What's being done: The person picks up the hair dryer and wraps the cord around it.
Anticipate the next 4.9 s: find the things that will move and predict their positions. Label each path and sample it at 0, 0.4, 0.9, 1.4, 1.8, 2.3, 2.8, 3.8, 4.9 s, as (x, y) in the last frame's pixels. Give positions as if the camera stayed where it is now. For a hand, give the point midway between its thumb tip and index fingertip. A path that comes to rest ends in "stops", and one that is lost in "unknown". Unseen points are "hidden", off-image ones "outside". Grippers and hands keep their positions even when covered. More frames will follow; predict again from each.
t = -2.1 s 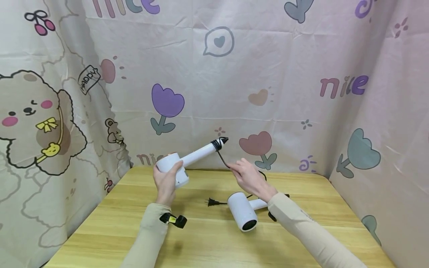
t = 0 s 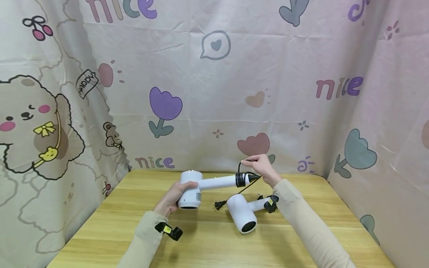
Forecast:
white hair dryer with black cord: (208, 184) (206, 184) (201, 178) (198, 175) (197, 174) (196, 171) (195, 169) (204, 173) (208, 185)
left hand: (191, 184) (188, 180) (182, 174) (178, 172) (177, 171) (177, 168) (177, 169) (186, 175) (190, 182)
right hand: (239, 163) (234, 160) (229, 166) (226, 171) (227, 175) (228, 178) (234, 186) (242, 181) (244, 166)

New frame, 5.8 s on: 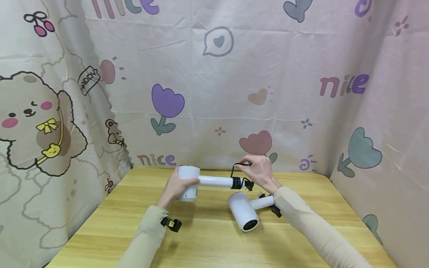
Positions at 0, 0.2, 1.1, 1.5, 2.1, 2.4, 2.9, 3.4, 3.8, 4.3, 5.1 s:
white hair dryer with black cord: (206, 180) (204, 178) (201, 166) (198, 165) (199, 164) (198, 164) (210, 171) (218, 180) (215, 183) (213, 183) (211, 186)
left hand: (187, 175) (185, 173) (181, 166) (180, 168) (180, 168) (180, 168) (195, 174) (203, 182) (198, 180) (195, 179) (193, 183)
right hand: (233, 166) (231, 169) (233, 171) (235, 176) (242, 177) (248, 184) (250, 175) (252, 157) (248, 153) (246, 149) (240, 156)

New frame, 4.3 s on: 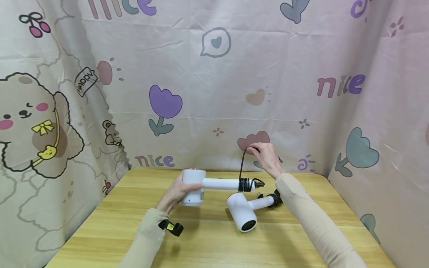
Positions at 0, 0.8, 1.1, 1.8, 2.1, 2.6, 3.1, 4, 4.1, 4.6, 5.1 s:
white hair dryer with black cord: (211, 184) (209, 187) (207, 184) (206, 176) (200, 170) (200, 168) (201, 166) (205, 168) (208, 171) (211, 182) (211, 185)
left hand: (193, 180) (191, 183) (187, 180) (186, 173) (178, 168) (179, 167) (183, 167) (188, 171) (191, 172) (195, 178) (193, 178)
right hand: (244, 149) (238, 157) (238, 158) (235, 167) (233, 172) (231, 182) (241, 179) (245, 182) (245, 178) (243, 163) (239, 163)

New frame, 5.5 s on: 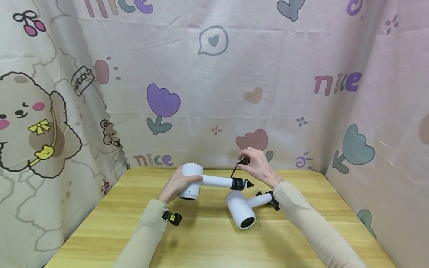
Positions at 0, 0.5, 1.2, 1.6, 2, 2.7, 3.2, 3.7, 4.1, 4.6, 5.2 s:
white hair dryer with black cord: (208, 180) (207, 175) (205, 172) (206, 174) (206, 167) (207, 167) (213, 180) (218, 186) (215, 185) (211, 181) (210, 182)
left hand: (191, 175) (187, 168) (187, 167) (186, 168) (186, 164) (187, 164) (197, 173) (201, 176) (198, 176) (191, 173) (188, 172)
right hand: (235, 164) (232, 176) (232, 180) (232, 177) (227, 180) (240, 174) (241, 172) (233, 171) (231, 172) (224, 185) (222, 189)

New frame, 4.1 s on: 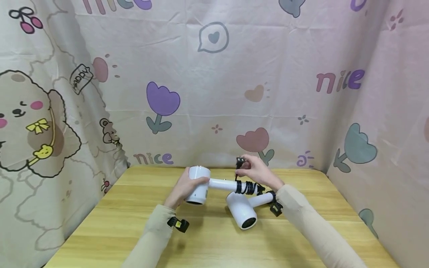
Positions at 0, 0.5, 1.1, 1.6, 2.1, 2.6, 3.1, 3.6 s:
white hair dryer with black cord: (216, 184) (212, 181) (210, 182) (204, 183) (192, 190) (189, 200) stops
left hand: (198, 176) (191, 173) (188, 171) (186, 176) (174, 179) (177, 184) (177, 187) (177, 188)
right hand: (232, 171) (225, 184) (222, 188) (214, 188) (200, 193) (198, 207) stops

